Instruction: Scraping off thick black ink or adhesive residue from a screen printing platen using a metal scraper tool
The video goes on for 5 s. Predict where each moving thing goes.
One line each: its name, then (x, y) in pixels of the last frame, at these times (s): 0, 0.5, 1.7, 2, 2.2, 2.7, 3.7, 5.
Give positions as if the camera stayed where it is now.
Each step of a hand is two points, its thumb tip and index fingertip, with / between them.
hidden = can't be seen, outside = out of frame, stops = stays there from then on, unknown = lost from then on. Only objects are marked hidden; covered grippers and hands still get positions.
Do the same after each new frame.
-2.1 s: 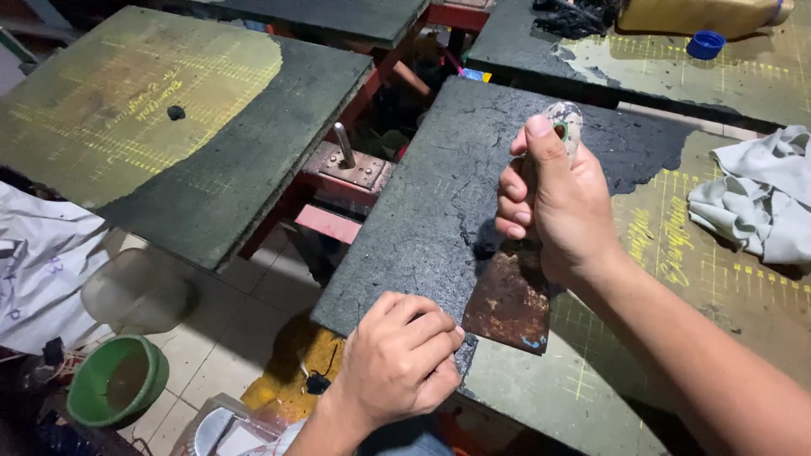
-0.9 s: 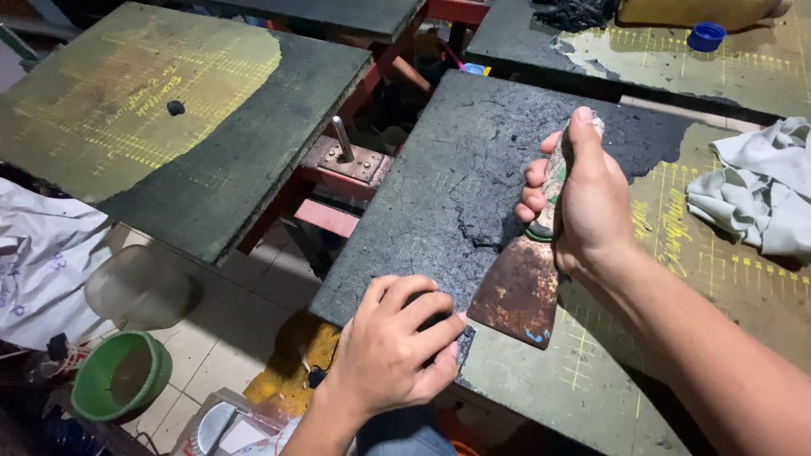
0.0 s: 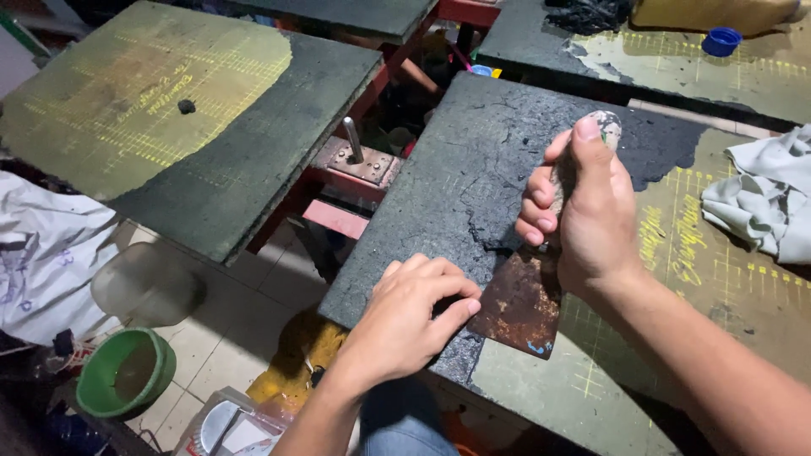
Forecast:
rusty metal scraper: (541, 251) (563, 232) (548, 243) (542, 254) (540, 256) (541, 259) (539, 264) (545, 256)
left hand: (478, 304)/(478, 306) (469, 278)/(482, 271) (483, 298)/(477, 307) (488, 307)/(477, 313) (484, 311)/(471, 316) (483, 313)/(466, 321) (482, 316)/(465, 327) (484, 306)/(474, 318)
right hand: (583, 119)/(554, 157) (622, 80)/(581, 123) (622, 94)/(568, 141) (595, 116)/(556, 159) (593, 121)/(557, 163) (590, 120)/(551, 164) (577, 131)/(552, 170) (604, 123)/(560, 164)

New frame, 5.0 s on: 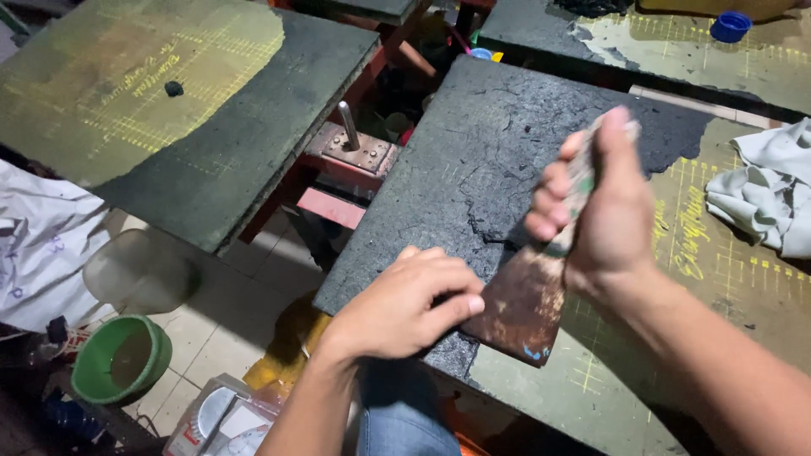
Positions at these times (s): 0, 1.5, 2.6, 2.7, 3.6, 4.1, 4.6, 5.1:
rusty metal scraper: (549, 251) (552, 244) (555, 247) (551, 253) (542, 262) (574, 235) (549, 259) (538, 257)
left hand: (485, 301)/(474, 313) (485, 299)/(475, 308) (485, 299)/(474, 309) (486, 307)/(473, 315) (474, 318)/(459, 329) (477, 379)/(474, 347) (478, 392)/(461, 350) (484, 312)/(471, 315)
right hand: (615, 111)/(568, 155) (617, 94)/(570, 142) (625, 89)/(574, 140) (599, 103)/(558, 150) (597, 119)/(553, 166) (631, 73)/(595, 120) (597, 119)/(560, 158) (571, 114)/(538, 154)

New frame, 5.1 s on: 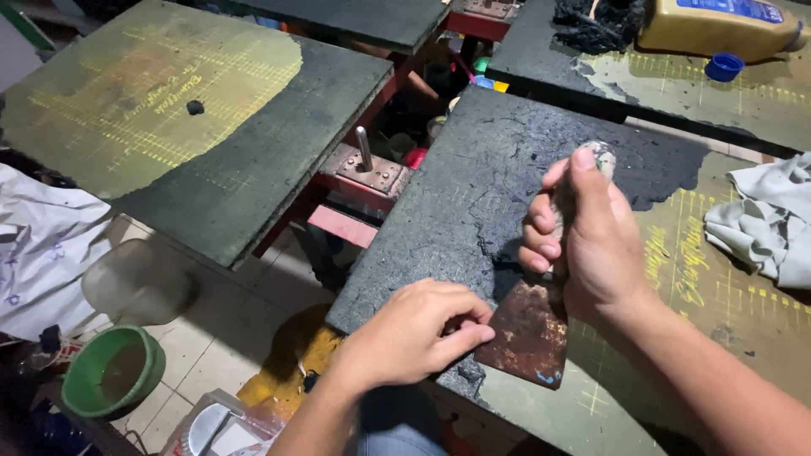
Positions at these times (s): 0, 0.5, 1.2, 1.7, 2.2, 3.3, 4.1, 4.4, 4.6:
rusty metal scraper: (546, 279) (538, 285) (541, 282) (543, 287) (563, 272) (546, 291) (546, 293) (547, 302) (544, 305)
left hand: (492, 331)/(479, 333) (487, 345)/(467, 349) (486, 340)/(463, 347) (482, 343)/(460, 350) (492, 328)/(498, 328) (483, 342)/(451, 349) (483, 345)/(459, 353) (480, 350)/(448, 354) (480, 353)/(446, 354)
right hand: (579, 146)/(547, 181) (560, 161)/(536, 189) (576, 153)/(544, 182) (570, 164)/(541, 193) (634, 131)/(581, 169) (601, 161)/(559, 198) (595, 164)/(559, 199) (604, 177)/(563, 211) (598, 177)/(563, 212)

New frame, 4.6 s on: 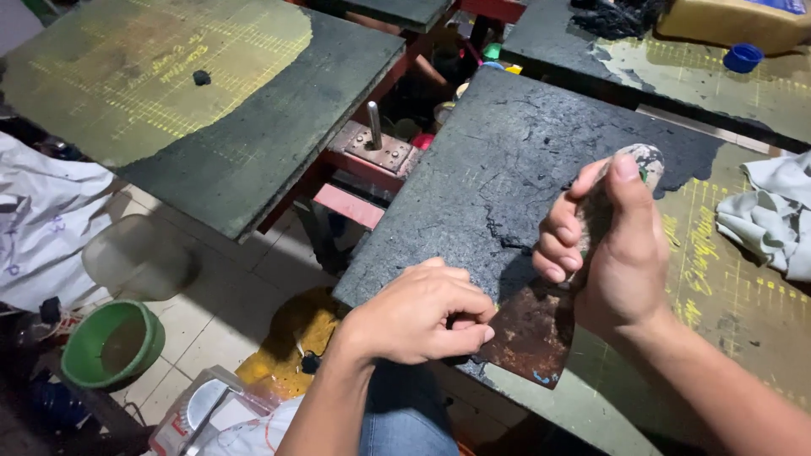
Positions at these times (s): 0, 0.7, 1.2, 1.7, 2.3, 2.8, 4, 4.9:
rusty metal scraper: (556, 285) (563, 284) (559, 285) (570, 271) (560, 279) (557, 288) (556, 292) (589, 271)
left hand: (487, 333)/(453, 333) (494, 333)/(471, 337) (491, 338)/(465, 342) (499, 322)/(491, 326) (491, 332)/(463, 338) (488, 343)/(461, 346) (489, 349)/(464, 350) (478, 381)/(478, 374)
right hand: (620, 156)/(580, 192) (606, 166)/(587, 198) (605, 164)/(579, 195) (640, 135)/(590, 174) (620, 153)/(576, 188) (619, 161)/(573, 197) (610, 166)/(569, 200) (624, 145)/(603, 174)

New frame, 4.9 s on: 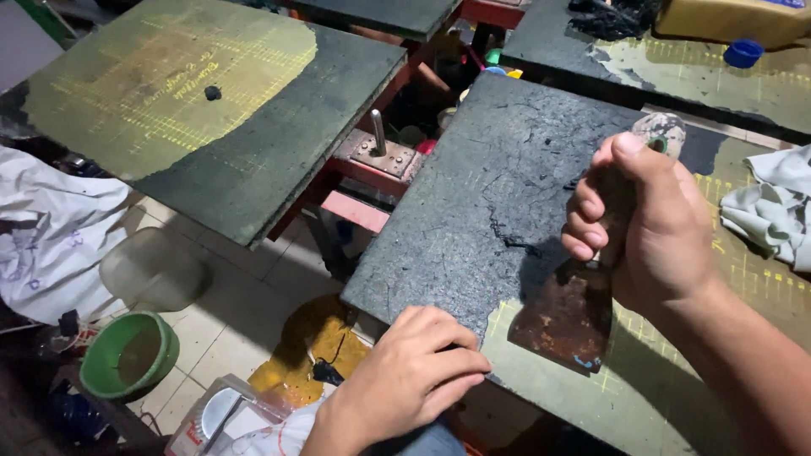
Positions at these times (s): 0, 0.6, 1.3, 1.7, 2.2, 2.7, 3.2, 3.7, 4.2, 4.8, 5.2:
rusty metal scraper: (589, 263) (564, 278) (554, 287) (559, 283) (564, 278) (553, 277) (560, 271) (552, 281) (576, 265) (558, 290) (555, 296)
left hand: (483, 375)/(484, 369) (471, 369)/(472, 365) (472, 368)/(469, 368) (479, 371)/(476, 361) (485, 370)/(464, 357) (475, 369)/(468, 364) (476, 381)/(466, 357) (474, 369)/(467, 362) (473, 379)/(467, 348) (472, 370)/(457, 366) (472, 369)/(458, 363)
right hand: (617, 139)/(599, 169) (615, 144)/(575, 178) (597, 151)/(558, 182) (607, 148)/(569, 183) (614, 142)/(576, 177) (592, 143)/(563, 181) (617, 137)/(577, 174) (585, 149)/(560, 184) (649, 125)/(599, 163) (616, 167)/(579, 200) (622, 163)/(574, 198)

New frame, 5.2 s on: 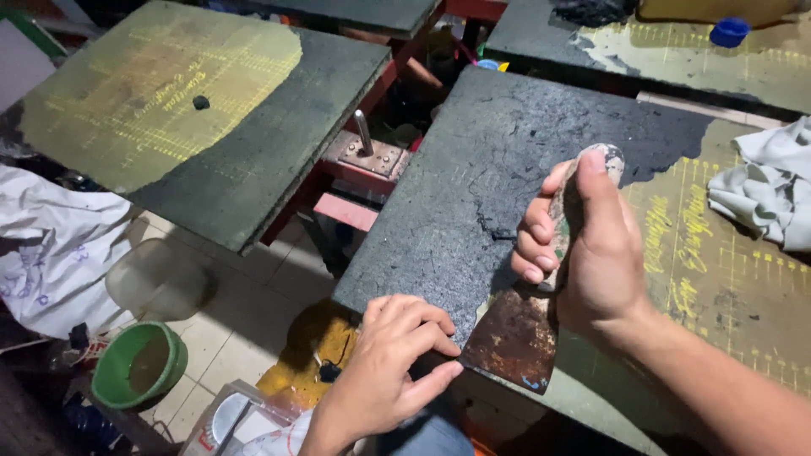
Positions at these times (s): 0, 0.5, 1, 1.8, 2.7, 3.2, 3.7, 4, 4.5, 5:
left hand: (460, 364)/(447, 359) (463, 367)/(458, 362) (467, 365)/(455, 361) (470, 370)/(466, 322) (468, 370)/(467, 311) (467, 369)/(466, 310) (467, 369)/(468, 310) (467, 369)/(466, 312) (468, 368)/(465, 308) (467, 367)/(465, 316)
right hand: (592, 153)/(550, 190) (604, 157)/(566, 193) (599, 167)/(561, 202) (598, 172)/(563, 203) (596, 151)/(560, 188) (600, 149)/(560, 189) (587, 150)/(553, 188) (588, 155)/(552, 193) (585, 159)/(546, 198) (557, 162)/(531, 202)

